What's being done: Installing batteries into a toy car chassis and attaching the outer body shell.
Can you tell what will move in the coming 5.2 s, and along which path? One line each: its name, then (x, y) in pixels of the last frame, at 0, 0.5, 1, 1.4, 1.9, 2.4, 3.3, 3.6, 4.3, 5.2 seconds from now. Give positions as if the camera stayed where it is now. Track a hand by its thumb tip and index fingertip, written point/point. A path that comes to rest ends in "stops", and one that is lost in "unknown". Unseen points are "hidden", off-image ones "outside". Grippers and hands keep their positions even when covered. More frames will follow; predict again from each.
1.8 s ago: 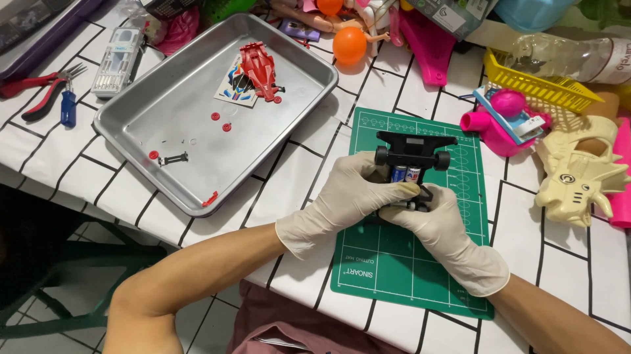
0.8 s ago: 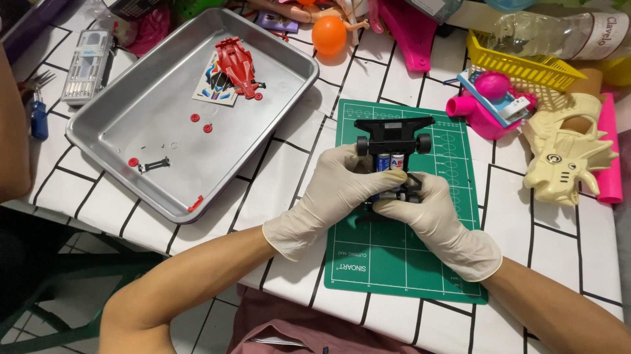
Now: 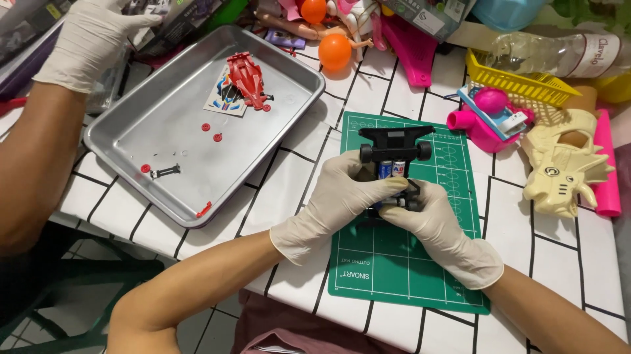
black toy car chassis: (393, 169) (403, 171) (407, 176) (406, 176) (410, 176) (410, 177) (417, 164) (393, 144) (393, 138) (416, 171)
blue and white AA battery: (398, 170) (405, 178) (409, 185) (408, 185) (411, 187) (413, 182) (417, 175) (397, 149) (397, 143) (418, 178)
blue and white AA battery: (385, 171) (392, 178) (396, 183) (396, 184) (397, 187) (400, 180) (405, 169) (385, 146) (385, 142) (406, 176)
left hand: (410, 182)/(397, 166) (408, 191)/(398, 165) (409, 197)/(402, 171) (411, 198)/(405, 171) (416, 198)/(404, 178) (413, 199)/(401, 177) (403, 177)/(400, 161) (390, 150)/(385, 141) (407, 170)/(393, 151) (418, 212)/(407, 190)
right hand: (374, 210)/(381, 200) (372, 209)/(375, 201) (368, 214)/(372, 189) (362, 212)/(365, 187) (370, 211)/(375, 185) (368, 211)/(373, 185) (376, 202)/(383, 181) (381, 189)/(385, 163) (392, 179)/(399, 153) (402, 171)/(412, 154)

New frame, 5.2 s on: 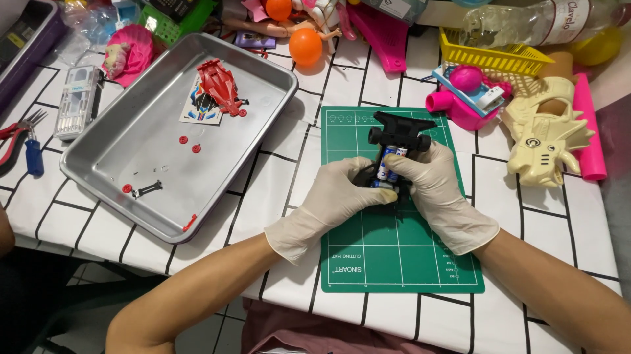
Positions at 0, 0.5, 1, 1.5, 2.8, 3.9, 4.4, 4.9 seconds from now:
right hand: (381, 159)/(389, 140) (382, 163)/(391, 150) (378, 165)/(390, 154) (385, 161)/(397, 149) (383, 160)/(389, 142) (369, 169)/(380, 150) (373, 164)/(381, 146) (379, 166)/(385, 143)

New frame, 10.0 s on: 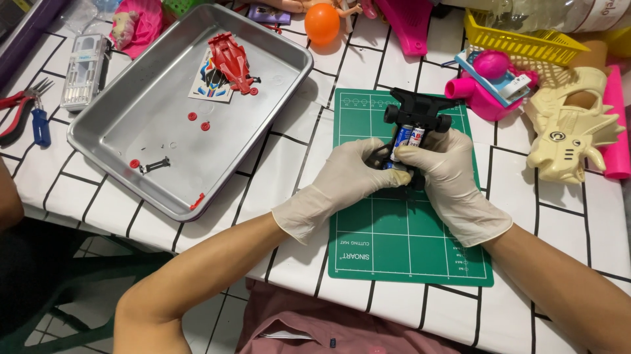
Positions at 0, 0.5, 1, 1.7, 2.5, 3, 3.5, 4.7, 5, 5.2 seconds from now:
black toy car chassis: (409, 138) (412, 135) (402, 127) (382, 140) (379, 138) (387, 153) (390, 155) (368, 122) (366, 121) (376, 134)
blue and white AA battery: (415, 140) (417, 136) (406, 129) (389, 142) (384, 136) (392, 154) (395, 155) (375, 120) (372, 118) (382, 132)
blue and white AA battery: (401, 141) (404, 136) (394, 128) (376, 138) (373, 133) (379, 152) (384, 152) (362, 119) (361, 119) (371, 132)
left hand: (418, 180)/(400, 168) (420, 168)/(411, 158) (405, 160)/(399, 146) (398, 145)/(387, 137) (401, 142)/(387, 133) (402, 168)/(392, 153) (404, 172)/(395, 158) (389, 127)/(372, 115) (375, 116)/(369, 111) (382, 131)/(377, 123)
right hand: (395, 151)/(405, 134) (402, 137)/(411, 127) (413, 130)/(414, 125) (393, 145)/(396, 132) (395, 143)/(397, 127) (436, 117)/(414, 106) (419, 130)/(412, 122) (393, 153)/(393, 124) (392, 147)/(397, 114) (396, 143)/(411, 113)

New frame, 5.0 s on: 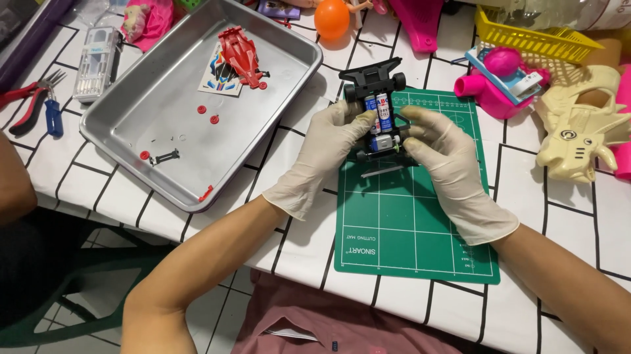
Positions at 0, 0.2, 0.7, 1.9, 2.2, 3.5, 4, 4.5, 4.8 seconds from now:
black toy car chassis: (378, 115) (387, 129) (392, 145) (396, 148) (397, 148) (397, 148) (390, 139) (378, 143) (374, 148)
blue and white AA battery: (384, 112) (393, 126) (399, 142) (412, 142) (442, 135) hidden hidden hidden hidden
blue and white AA battery: (373, 113) (382, 126) (390, 142) (393, 141) (393, 143) (418, 139) (402, 81) (261, 63) (237, 85)
left hand: (387, 110)/(381, 105) (393, 125)/(389, 117) (400, 142)/(399, 133) (404, 154)/(404, 138) (395, 169)/(401, 139) (393, 171)/(401, 143) (384, 135)/(382, 141) (365, 138)/(377, 129) (368, 137)/(364, 143)
right hand: (403, 141)/(409, 109) (408, 138)/(424, 108) (396, 147)/(402, 122) (416, 134)/(421, 115) (446, 122)/(433, 100) (429, 120)/(432, 104) (406, 94)/(377, 51) (282, 64)/(247, 88) (251, 84)/(229, 110)

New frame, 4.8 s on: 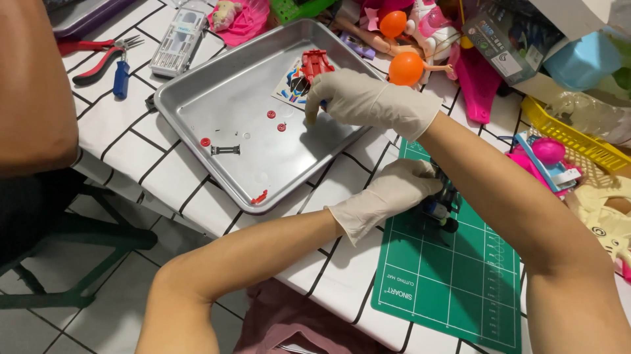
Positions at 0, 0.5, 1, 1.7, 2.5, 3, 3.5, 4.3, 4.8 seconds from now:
black toy car chassis: (442, 197) (439, 199) (430, 200) (449, 180) (455, 181) (453, 186) (443, 197) (434, 204) (434, 204)
blue and white AA battery: (324, 103) (320, 157) stops
red toy car body shell: (315, 67) (315, 67) (313, 74) (465, 85) (496, 228) (498, 235) (511, 233) (474, 164) (422, 121)
left hand: (439, 186)/(431, 189) (438, 182)/(435, 179) (427, 172)/(426, 159) (438, 176)/(446, 174) (440, 177)/(445, 169) (443, 184)/(454, 176) (433, 194)/(429, 173) (440, 146)/(448, 155) (418, 124)/(419, 109)
right hand: (338, 106)/(309, 123) (336, 114)/(311, 123) (309, 106)/(334, 95) (530, 63)/(502, 75) (531, 236)/(534, 225) (533, 249)/(529, 241) (524, 213)/(506, 189) (496, 146)/(491, 128) (449, 94)/(454, 84)

